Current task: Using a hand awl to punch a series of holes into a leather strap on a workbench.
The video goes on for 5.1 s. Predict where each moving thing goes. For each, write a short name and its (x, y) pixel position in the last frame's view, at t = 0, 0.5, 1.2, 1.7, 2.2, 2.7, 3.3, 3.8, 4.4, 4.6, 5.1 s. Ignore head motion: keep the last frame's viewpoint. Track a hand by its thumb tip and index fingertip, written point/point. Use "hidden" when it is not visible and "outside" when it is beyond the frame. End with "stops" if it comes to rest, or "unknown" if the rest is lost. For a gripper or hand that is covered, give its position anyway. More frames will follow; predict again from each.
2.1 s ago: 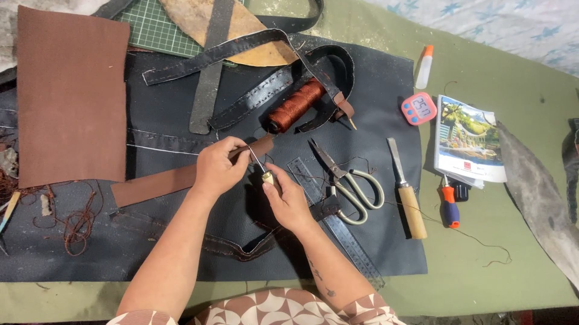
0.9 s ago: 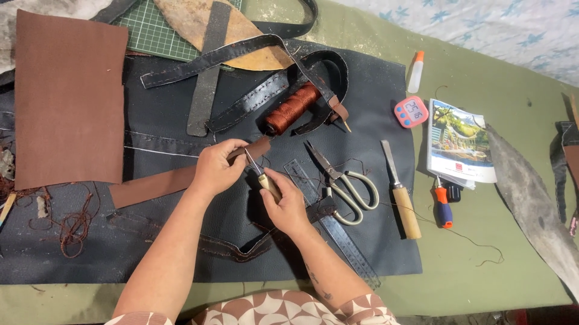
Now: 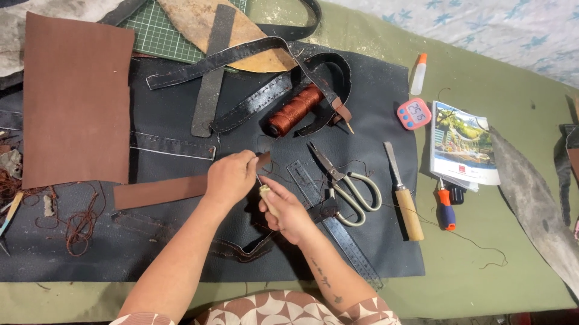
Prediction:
brown leather strap: (194, 186) (199, 192) (203, 191) (203, 190) (203, 189) (205, 189) (199, 182) (200, 176) (197, 184) (195, 185) (190, 187)
right hand: (270, 194)/(262, 176) (268, 199)/(263, 179) (270, 193)/(265, 176) (271, 195)/(265, 177) (271, 196)/(264, 177) (270, 198)/(265, 178) (276, 196)/(271, 179) (275, 193)/(271, 178) (268, 195)/(265, 177) (263, 200)/(265, 176) (258, 197)/(256, 177)

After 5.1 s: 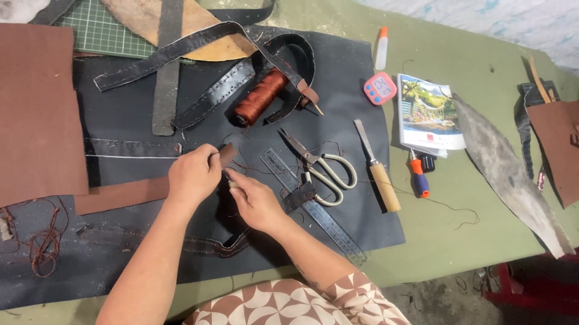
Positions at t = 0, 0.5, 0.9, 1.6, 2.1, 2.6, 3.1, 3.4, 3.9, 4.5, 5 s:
wooden-handled awl: (233, 184) (224, 179) (229, 177) (238, 177) (238, 180) (242, 188) (249, 196) (257, 197) (268, 179) (263, 180) (255, 189)
brown leather strap: (161, 188) (161, 192) (164, 186) (161, 190) (165, 193) (165, 194) (198, 191) (196, 191) (205, 175) (201, 174) (188, 183)
length of brown thread: hidden hidden hidden hidden (285, 165) (285, 165) (285, 165) (242, 160) (201, 164) (149, 168) (102, 176)
left hand: (217, 156)/(217, 156) (213, 154)/(208, 159) (218, 154)/(213, 158) (219, 158)/(215, 147) (219, 159)/(220, 159) (217, 158)/(220, 160) (210, 160)/(226, 148) (222, 173)/(234, 171) unknown
right hand: (233, 188)/(228, 169) (223, 185)/(214, 164) (232, 179)/(221, 165) (237, 182)/(234, 167) (232, 182)/(229, 161) (238, 183)/(229, 162) (243, 197)/(231, 180) (251, 184)/(240, 171) (268, 164)/(261, 149) (262, 164)/(254, 150) (246, 174)/(240, 161)

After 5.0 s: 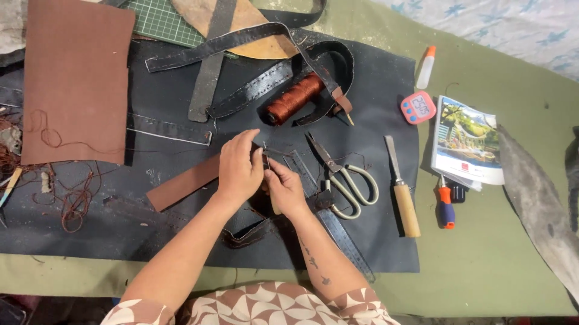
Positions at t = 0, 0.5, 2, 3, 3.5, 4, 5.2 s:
wooden-handled awl: (272, 188) (269, 186) (266, 179) (270, 187) (268, 189) (268, 190) (275, 202)
brown leather strap: (210, 170) (205, 169) (190, 177) (206, 171) (199, 177) (199, 178) (192, 179)
length of brown thread: (136, 150) (136, 150) (146, 149) (144, 151) (144, 151) (144, 151) (152, 153)
left hand: (259, 149)/(258, 129) (257, 152)/(257, 153) (247, 155)/(254, 154) (258, 154)/(257, 135) (254, 156)/(252, 151) (253, 154)/(253, 154) (248, 155)/(251, 159)
right hand: (267, 171)/(263, 157) (267, 171)/(259, 159) (262, 176)/(263, 156) (262, 175)/(266, 154) (262, 177)/(262, 157) (262, 177)/(262, 157) (268, 191)/(260, 169)

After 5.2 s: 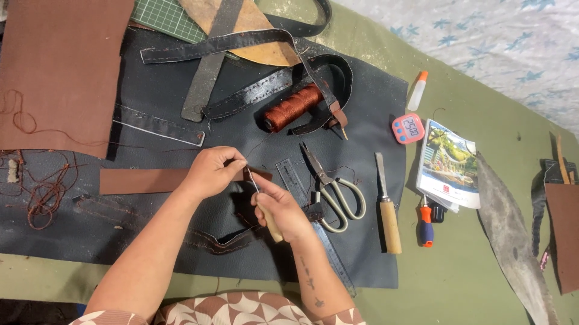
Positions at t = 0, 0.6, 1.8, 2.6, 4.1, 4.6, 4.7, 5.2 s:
wooden-handled awl: (265, 209) (266, 205) (269, 209) (265, 191) (268, 206) (266, 206) (265, 207) (285, 259)
brown leather strap: (181, 180) (186, 179) (173, 177) (174, 183) (177, 184) (184, 194) (183, 195) (155, 197)
length of brown thread: (140, 148) (138, 145) (138, 145) (138, 145) (129, 151) (128, 153) (127, 154) (237, 190)
left hand: (242, 159)/(246, 164) (245, 163)/(248, 162) (232, 154)/(237, 154) (242, 167)/(244, 163) (241, 165)/(245, 172) (251, 175)/(252, 184) (250, 171)/(251, 181) (213, 139)/(216, 147)
right hand: (259, 198)/(253, 174) (260, 192)/(257, 174) (263, 196)/(256, 187) (249, 174)/(250, 176) (258, 182)/(257, 184) (249, 193)/(251, 201) (244, 194)/(247, 199) (273, 248)/(269, 245)

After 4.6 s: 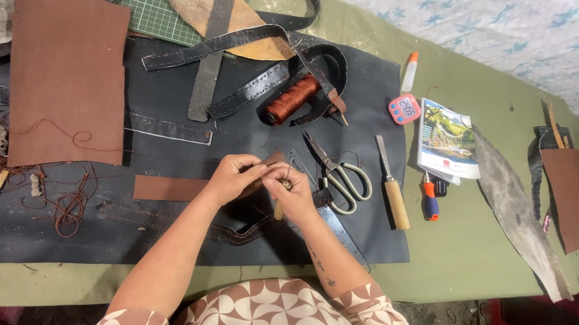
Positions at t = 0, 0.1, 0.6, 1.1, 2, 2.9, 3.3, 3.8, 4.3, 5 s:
wooden-handled awl: (281, 193) (280, 193) (305, 238) (488, 272) (456, 242) (286, 181) (265, 203) (287, 200) (305, 203) (377, 202)
brown leather strap: (204, 190) (202, 190) (176, 195) (174, 198) (218, 180) (240, 177) (235, 168) (262, 163) (272, 164) (278, 171)
length of brown thread: (149, 154) (149, 155) (255, 179) (372, 185) (325, 194) (456, 226) stops
left hand: (263, 165)/(265, 174) (262, 163)/(264, 171) (224, 135)/(227, 142) (222, 135)/(223, 147) (223, 139)/(228, 137) (256, 161)/(258, 161) (237, 141)/(234, 141) (251, 152)/(246, 144) (244, 153)/(214, 118) (240, 153)/(243, 149)
right hand: (264, 182)/(266, 189) (260, 183)/(263, 188) (293, 230)/(289, 228) (551, 281)/(567, 241) (429, 217)/(437, 208) (273, 152)/(278, 140) (242, 179)/(248, 164) (268, 174)/(268, 170) (282, 184)/(281, 179) (361, 178)/(368, 164)

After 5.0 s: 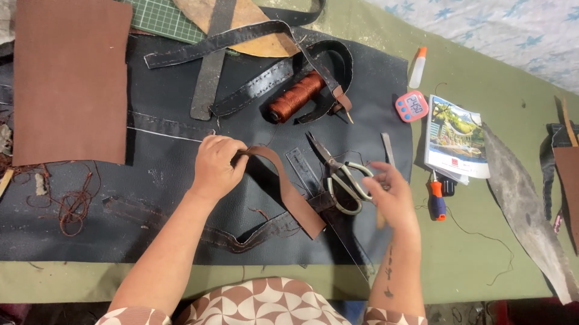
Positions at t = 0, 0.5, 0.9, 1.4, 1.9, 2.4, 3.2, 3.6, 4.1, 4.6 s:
wooden-handled awl: (382, 203) (286, 237) (267, 209) (268, 202) (270, 201) (269, 199) (267, 191) (265, 190) (261, 186) (258, 184)
brown leather strap: (280, 172) (289, 166) (285, 167) (282, 163) (283, 164) (283, 164) (279, 160) (277, 157) (276, 153) (273, 152)
left hand: (243, 153)/(245, 149) (252, 158)/(259, 151) (250, 160)/(256, 154) (246, 160)/(257, 155) (247, 160)/(257, 154) (248, 160)/(257, 155) (245, 150)/(248, 151) (246, 147)/(245, 151) (242, 144)/(243, 147) (238, 143)/(242, 143)
right hand: (366, 179)/(373, 164) (278, 212)/(267, 198) (259, 215)/(256, 193) (266, 192)/(261, 170) (268, 191)/(263, 169) (268, 190)/(262, 168) (261, 178)/(254, 160) (258, 174)/(251, 156) (256, 168)/(248, 152) (252, 165)/(243, 149)

